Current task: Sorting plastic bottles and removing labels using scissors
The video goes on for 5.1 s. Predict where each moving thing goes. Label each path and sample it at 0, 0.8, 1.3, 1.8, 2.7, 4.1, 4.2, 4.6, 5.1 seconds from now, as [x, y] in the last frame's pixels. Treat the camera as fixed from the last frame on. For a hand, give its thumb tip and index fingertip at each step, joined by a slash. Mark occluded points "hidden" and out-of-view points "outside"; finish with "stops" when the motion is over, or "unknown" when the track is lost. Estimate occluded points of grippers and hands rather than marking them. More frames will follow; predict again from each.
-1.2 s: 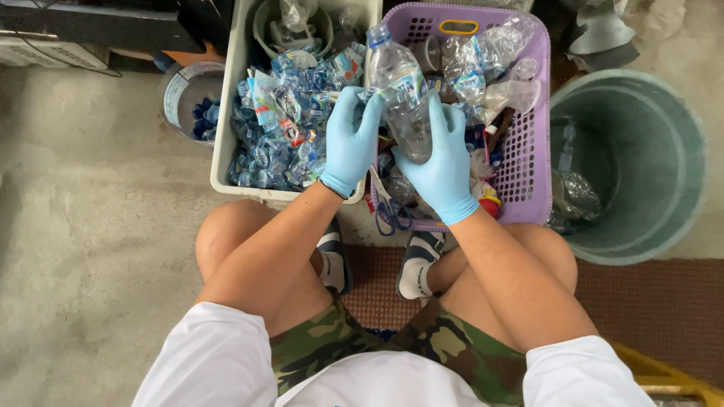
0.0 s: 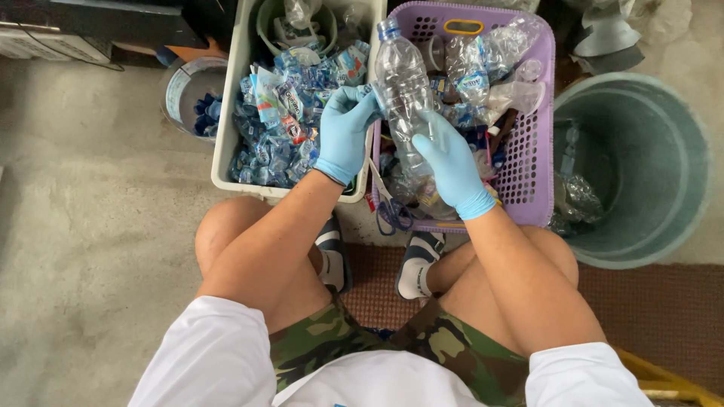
clear plastic bottle with blue neck: [405, 96] [415, 94] [585, 105] [619, 208] [577, 194] stops
blue and white bottle label: [361, 95] [337, 69] hidden hidden hidden hidden hidden hidden hidden
small bottle with yellow label: hidden [435, 189] [435, 189] [435, 189] [435, 189] [503, 151] [546, 144] [599, 211] [586, 206]
left hand: [375, 91]/[363, 99] [351, 66]/[353, 58] [429, 151]/[438, 138] [474, 159]/[486, 145] [456, 165]/[462, 145] [434, 189]/[440, 172] [441, 188]/[448, 175] [456, 201]/[457, 187] [451, 193]/[457, 179]
right hand: [411, 135]/[424, 107] [428, 123]/[432, 101] [584, 112]/[584, 118] [623, 200]/[616, 206] [534, 158]/[536, 146] [525, 150]/[526, 139] [566, 154]/[575, 136] [624, 221]/[628, 218] [625, 196]/[637, 189]

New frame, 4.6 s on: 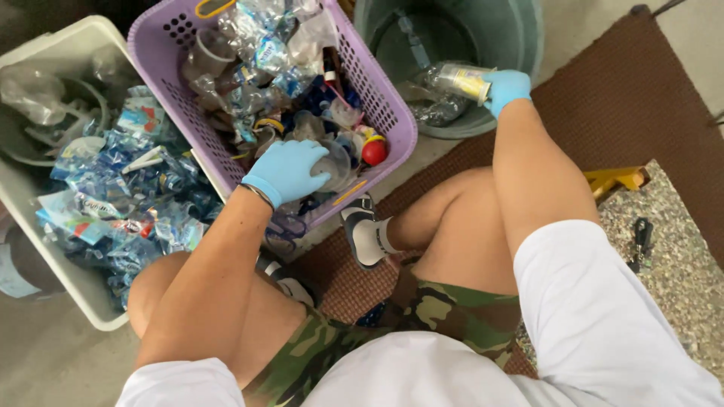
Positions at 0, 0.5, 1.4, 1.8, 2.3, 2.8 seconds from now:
small bottle with yellow label: [462, 81] [447, 86] stops
crumpled clear plastic bottle: hidden hidden [272, 188] [211, 158] [97, 213] [113, 218]
left hand: [327, 174]/[323, 159] [316, 171]/[316, 153] [247, 209]/[235, 189] [227, 203]/[185, 178] [99, 181]/[26, 154] [35, 174]/[56, 170]
right hand: [486, 75]/[489, 69] [471, 54]/[477, 40] [279, 187]/[283, 176] [226, 137]/[249, 133] [180, 172]/[181, 169] [187, 206]/[171, 190]

